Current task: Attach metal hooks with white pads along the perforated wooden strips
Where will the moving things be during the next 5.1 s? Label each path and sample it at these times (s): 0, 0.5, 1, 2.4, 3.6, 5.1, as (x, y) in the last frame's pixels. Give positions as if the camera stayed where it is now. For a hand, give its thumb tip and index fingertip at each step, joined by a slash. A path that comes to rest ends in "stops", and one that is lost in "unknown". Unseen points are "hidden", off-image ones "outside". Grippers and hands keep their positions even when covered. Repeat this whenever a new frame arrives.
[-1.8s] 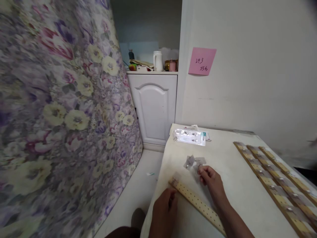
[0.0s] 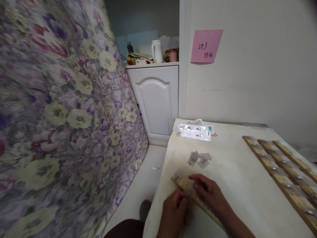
left hand: (187, 199)/(187, 205) (184, 199)/(187, 199) (185, 196)/(187, 195) (181, 197)/(186, 191) (180, 201)/(187, 191) (182, 202)/(187, 193)

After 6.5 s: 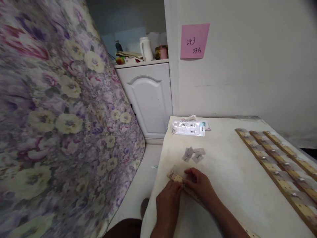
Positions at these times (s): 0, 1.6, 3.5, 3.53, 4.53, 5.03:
perforated wooden strip: (201, 200) (204, 202) (193, 186) stops
metal hook with white pad: (184, 181) (177, 167) stops
metal hook with white pad: (200, 151) (200, 151) (199, 152) (198, 151) (190, 164) (189, 171)
right hand: (186, 182)/(185, 173) (216, 217)/(213, 208) (205, 152)/(202, 150) (204, 151)/(202, 148) (195, 170)/(192, 173) (197, 167)/(196, 168)

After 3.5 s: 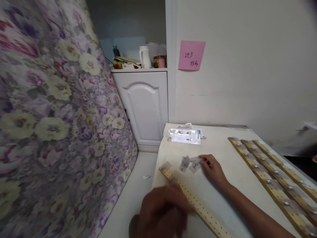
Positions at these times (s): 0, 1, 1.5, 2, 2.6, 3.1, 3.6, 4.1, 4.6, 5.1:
metal hook with white pad: (196, 160) (189, 174) (189, 182) (187, 189) (189, 190) (188, 191) stops
left hand: (180, 197)/(182, 200) (188, 177)/(189, 186) (187, 183)/(190, 190) (184, 198)/(186, 205) (184, 201)/(188, 202) stops
right hand: (202, 161)/(200, 157) (195, 182)/(192, 185) (197, 179)/(195, 179) (190, 184)/(189, 186) (192, 186)/(189, 184) (192, 191)/(188, 184) stops

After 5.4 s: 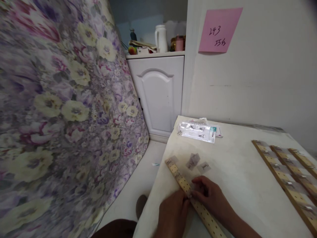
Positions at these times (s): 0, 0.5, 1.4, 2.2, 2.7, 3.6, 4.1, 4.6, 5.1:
left hand: (186, 201)/(189, 204) (186, 199)/(189, 202) (181, 195)/(185, 200) (175, 183)/(176, 174) (175, 184)/(177, 176) (174, 189)/(178, 180) (175, 189)/(177, 180) (174, 190)/(177, 181) (174, 190)/(179, 183)
right hand: (195, 192)/(193, 184) (193, 193)/(193, 185) (198, 179)/(195, 179) (186, 171)/(184, 168) (187, 171)/(185, 169) (187, 172)/(185, 169) (187, 173)/(185, 169) (187, 173)/(185, 169) (183, 173)/(184, 170)

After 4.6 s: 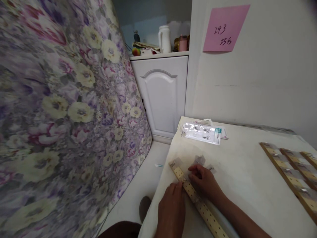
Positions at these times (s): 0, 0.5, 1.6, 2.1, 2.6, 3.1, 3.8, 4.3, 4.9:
left hand: (179, 193)/(182, 184) (179, 193)/(183, 185) (179, 194)/(185, 187) (183, 203)/(190, 198) (193, 210)/(197, 205) (192, 210)/(197, 204) (188, 214)/(195, 200) (191, 210)/(197, 202) (193, 202)/(199, 212)
right hand: (192, 176)/(189, 172) (188, 176)/(189, 172) (187, 177)/(188, 170) (206, 189)/(205, 185) (206, 195)/(206, 192) (206, 193)/(207, 192) (205, 192)/(205, 191) (203, 196)/(203, 191) (200, 197)/(202, 191)

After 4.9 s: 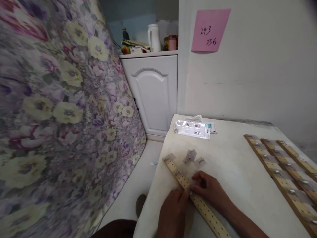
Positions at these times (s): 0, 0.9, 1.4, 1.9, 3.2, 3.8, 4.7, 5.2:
metal hook with white pad: (200, 162) (199, 161) (209, 175) hidden (208, 209) stops
left hand: (185, 193)/(190, 201) (180, 198)/(186, 191) (191, 207)/(198, 201) outside/(221, 225) (211, 230)/(206, 212) (212, 228)/(211, 221) (213, 229)/(213, 222) (211, 228)/(213, 224)
right hand: (192, 187)/(193, 182) (205, 161)/(201, 157) (214, 176)/(213, 180) outside (218, 204)/(207, 201) (217, 208)/(208, 201) (217, 208)/(209, 201) (214, 211)/(207, 200)

